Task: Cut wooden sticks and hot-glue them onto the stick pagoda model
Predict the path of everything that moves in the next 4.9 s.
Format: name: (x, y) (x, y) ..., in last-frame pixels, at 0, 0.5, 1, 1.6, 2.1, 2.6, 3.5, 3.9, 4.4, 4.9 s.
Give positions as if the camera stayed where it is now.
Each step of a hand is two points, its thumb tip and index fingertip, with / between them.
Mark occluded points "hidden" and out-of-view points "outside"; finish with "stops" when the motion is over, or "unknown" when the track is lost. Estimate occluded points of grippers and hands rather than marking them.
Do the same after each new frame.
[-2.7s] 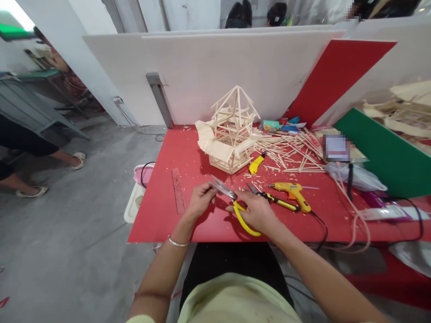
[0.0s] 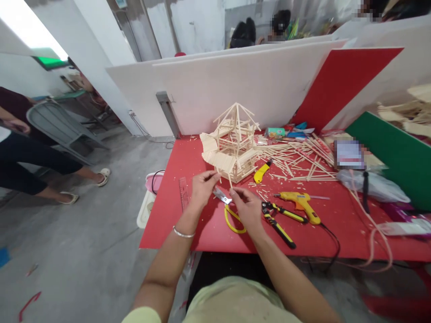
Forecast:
short wooden stick: (217, 172) (222, 157) (221, 158) (220, 158) (211, 181) (227, 174) hidden hidden hidden hidden
short wooden stick: (230, 183) (232, 191) (235, 192) (233, 193) (232, 184) (233, 177) (219, 158) (219, 158) (223, 159) (236, 191)
left hand: (222, 173)/(220, 174) (223, 160)/(220, 163) (223, 160)/(220, 164) (219, 164)/(220, 166) (219, 181)/(218, 181) (233, 173)/(230, 177) (221, 161)/(218, 166) (221, 162)/(218, 167) (221, 165)/(221, 168) (237, 189)/(232, 190)
right hand: (232, 191)/(230, 190) (235, 201)/(232, 201) (239, 201)/(234, 202) (237, 201)/(233, 202) (235, 192)/(231, 191) (231, 181)/(227, 180) (229, 196)/(224, 196) (229, 197)/(224, 197) (230, 197)/(225, 200) (279, 201)/(271, 199)

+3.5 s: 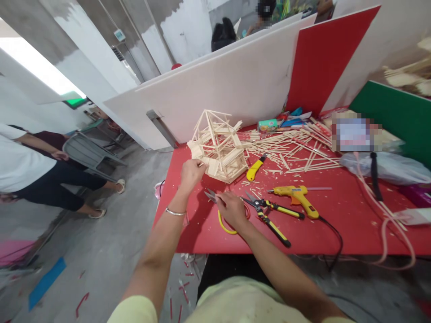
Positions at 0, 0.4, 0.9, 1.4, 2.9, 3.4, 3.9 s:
short wooden stick: (203, 163) (203, 163) (203, 165) (221, 193) (222, 191) (211, 187) (209, 191)
left hand: (205, 166)/(203, 171) (205, 166)/(203, 172) (203, 170)/(203, 173) (221, 191)/(218, 192) (220, 182)/(224, 189) (207, 179)/(209, 183) (207, 184)/(212, 184)
right hand: (218, 198)/(215, 199) (219, 199)/(215, 200) (218, 200)/(214, 202) (263, 199)/(257, 197) (249, 160)/(243, 156) (244, 172)/(240, 174) (219, 196)/(219, 192)

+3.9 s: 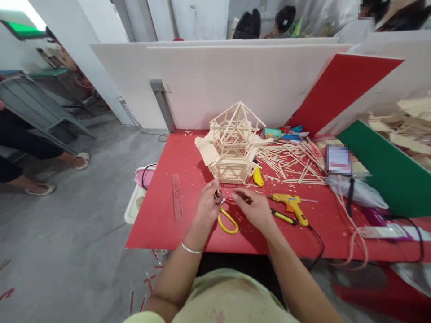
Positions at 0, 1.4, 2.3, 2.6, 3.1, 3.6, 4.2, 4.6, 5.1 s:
yellow hot glue gun: (292, 204) (291, 203) (279, 165) (277, 164) (264, 153) (257, 152) (256, 152) (258, 151) (261, 152)
short wooden stick: (218, 188) (233, 171) hidden hidden hidden hidden hidden hidden hidden
left hand: (220, 181)/(221, 181) (238, 170)/(238, 174) (235, 172)/(233, 172) (234, 174)/(231, 170) (234, 175)/(230, 180) (234, 170)/(234, 172) stops
right hand: (233, 195)/(231, 191) (290, 209)/(295, 209) (262, 176)/(280, 181) (264, 174)/(278, 177) (257, 164)/(272, 156) (257, 163)/(266, 153) (257, 162)/(265, 153) (259, 163)/(268, 156) (262, 163)/(271, 156)

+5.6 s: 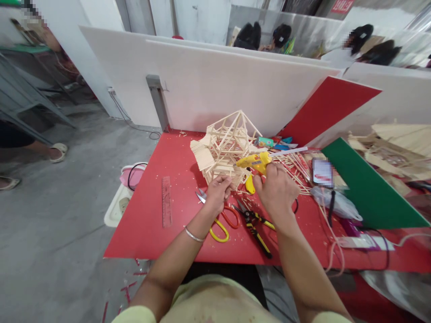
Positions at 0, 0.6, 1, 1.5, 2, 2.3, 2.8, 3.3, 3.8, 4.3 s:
yellow hot glue gun: (259, 161) (259, 165) (259, 168) (263, 167) (261, 164) (261, 163) (260, 163) (260, 164) (260, 164) (268, 167)
right hand: (259, 173)/(267, 165) (260, 176)/(267, 168) (261, 179)/(267, 172) (262, 178)/(271, 171) (260, 176)/(269, 168) (261, 175)/(269, 167) (261, 175)/(268, 166) (260, 176)/(268, 166) (260, 175)/(268, 166) (265, 178)/(277, 175)

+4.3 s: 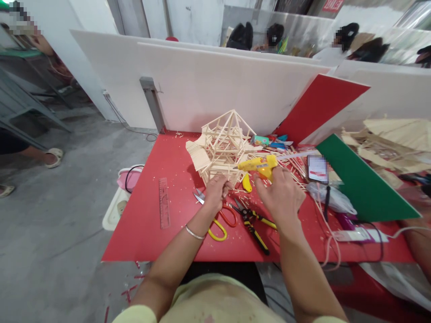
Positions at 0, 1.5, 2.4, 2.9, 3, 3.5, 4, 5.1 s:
yellow hot glue gun: (263, 165) (288, 215) stops
left hand: (229, 174)/(229, 181) (222, 178)/(226, 179) (228, 186)/(230, 180) (226, 185)/(228, 180) (226, 185)/(228, 179) (226, 185)/(229, 177) (225, 186)/(229, 178) (223, 180)/(229, 179)
right hand: (260, 176)/(272, 173) (233, 186)/(235, 178) (232, 188)/(231, 178) (231, 183)/(232, 168) (231, 183)/(232, 168) (232, 182)/(231, 168) (231, 182)/(231, 168) (231, 185)/(233, 169)

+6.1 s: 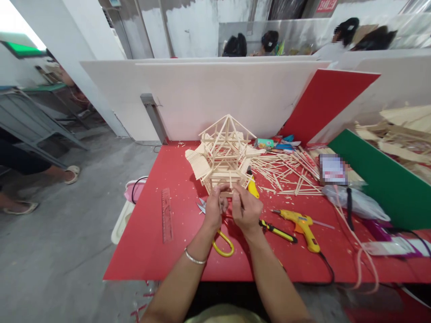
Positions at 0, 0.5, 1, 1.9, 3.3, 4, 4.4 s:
short wooden stick: hidden hidden (230, 201) (212, 192) (236, 201) stops
left hand: (217, 185)/(229, 186) (203, 195)/(225, 193) (231, 199)/(236, 203) (213, 192)/(212, 192) (239, 206)/(238, 207) (239, 209)/(238, 209) (242, 209)/(240, 210)
right hand: (233, 195)/(229, 185) (219, 203)/(214, 200) (236, 201)/(237, 195) (224, 204)/(224, 198) (241, 196)/(236, 196) (242, 204)/(241, 194) (249, 207)/(243, 197)

